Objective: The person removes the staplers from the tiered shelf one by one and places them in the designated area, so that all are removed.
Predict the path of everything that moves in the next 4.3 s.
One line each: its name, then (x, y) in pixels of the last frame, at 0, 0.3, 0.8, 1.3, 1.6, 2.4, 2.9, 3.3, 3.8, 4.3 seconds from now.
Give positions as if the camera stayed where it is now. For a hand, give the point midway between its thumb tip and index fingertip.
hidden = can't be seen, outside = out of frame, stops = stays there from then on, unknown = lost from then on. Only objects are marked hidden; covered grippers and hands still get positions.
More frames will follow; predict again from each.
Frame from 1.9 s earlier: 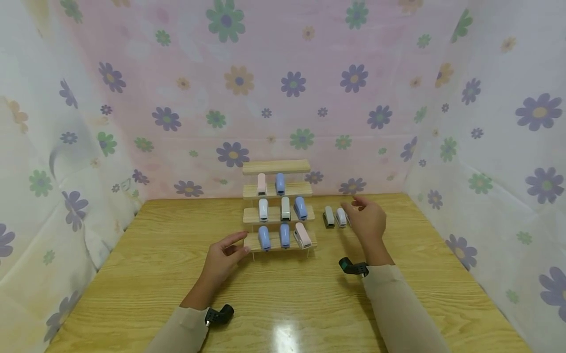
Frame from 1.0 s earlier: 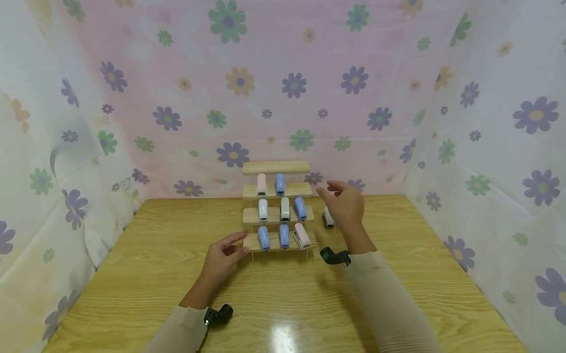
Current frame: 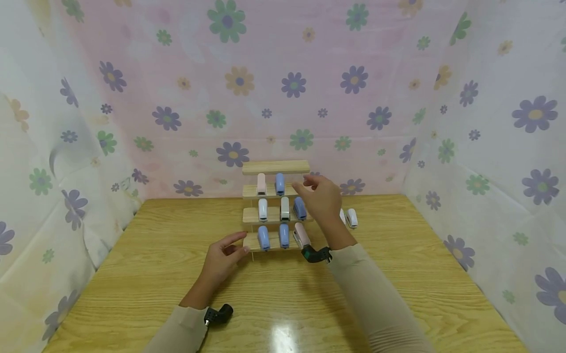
blue mini stapler: (279, 183) (279, 183) (279, 183) (280, 183) (280, 183) (288, 181) (303, 183) (319, 189) (343, 197) (367, 204)
right hand: (303, 179) (297, 179) (286, 181) (281, 186) (283, 187) (290, 186) (308, 188) (326, 194) (351, 201) (376, 207)

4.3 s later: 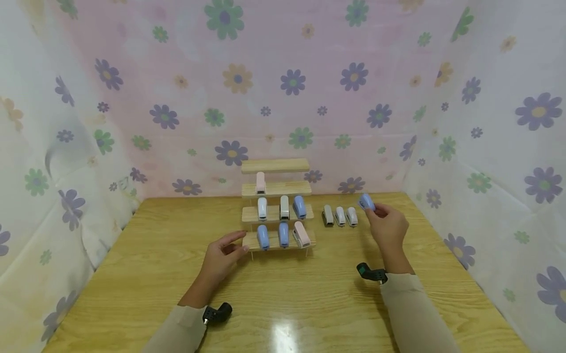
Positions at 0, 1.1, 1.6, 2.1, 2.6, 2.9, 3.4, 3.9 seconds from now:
blue mini stapler: (367, 203) (366, 214) stops
right hand: (376, 206) (374, 219) (373, 220) (373, 221) (372, 220) (375, 215) (370, 204) (361, 196)

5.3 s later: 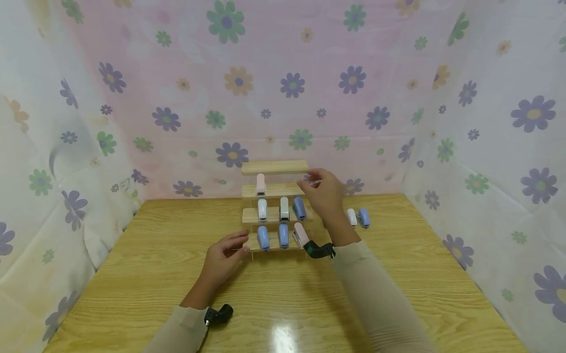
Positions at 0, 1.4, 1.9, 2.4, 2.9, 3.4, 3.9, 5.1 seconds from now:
pink mini stapler: (261, 184) (261, 184) (260, 182) (262, 182) (269, 181) (282, 180) (300, 183) (344, 196)
right hand: (307, 177) (265, 185) (263, 188) (266, 191) (272, 187) (284, 187) (304, 189) (350, 202)

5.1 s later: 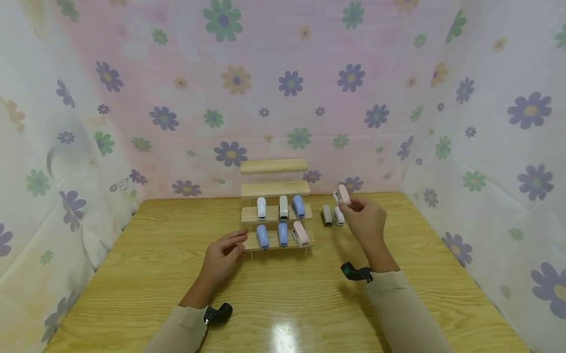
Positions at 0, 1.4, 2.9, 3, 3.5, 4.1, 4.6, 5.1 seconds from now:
pink mini stapler: (343, 194) (374, 206) (376, 213) stops
right hand: (349, 200) (381, 211) (384, 218) (384, 218) (384, 219) (389, 212) (383, 201) (370, 195)

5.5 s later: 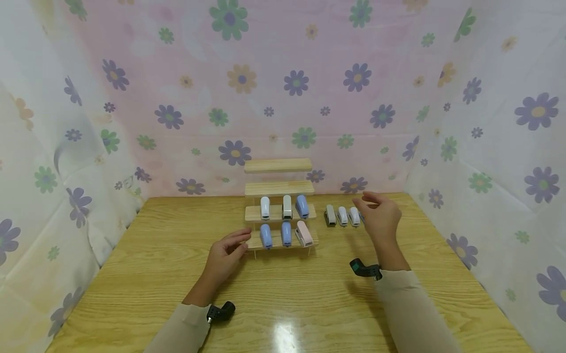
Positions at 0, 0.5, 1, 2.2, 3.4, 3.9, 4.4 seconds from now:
blue mini stapler: (302, 206) (302, 206) (302, 206) (302, 204) (303, 204) (309, 203) (321, 205)
right hand: (364, 194) (352, 196) (333, 198) (308, 203) (307, 209) (314, 208) (326, 209)

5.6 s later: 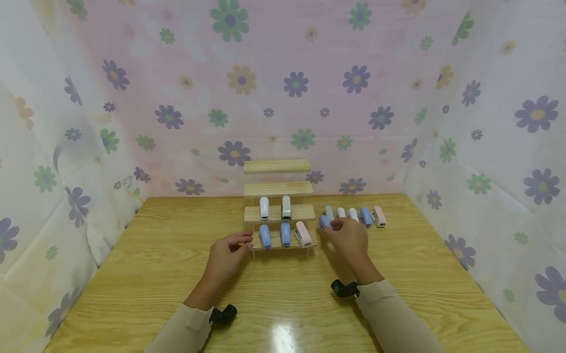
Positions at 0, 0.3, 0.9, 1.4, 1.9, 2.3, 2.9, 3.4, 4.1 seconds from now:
right hand: (332, 227) (331, 231) (329, 235) (328, 235) (328, 234) (330, 230) (330, 211) (316, 202) (299, 204)

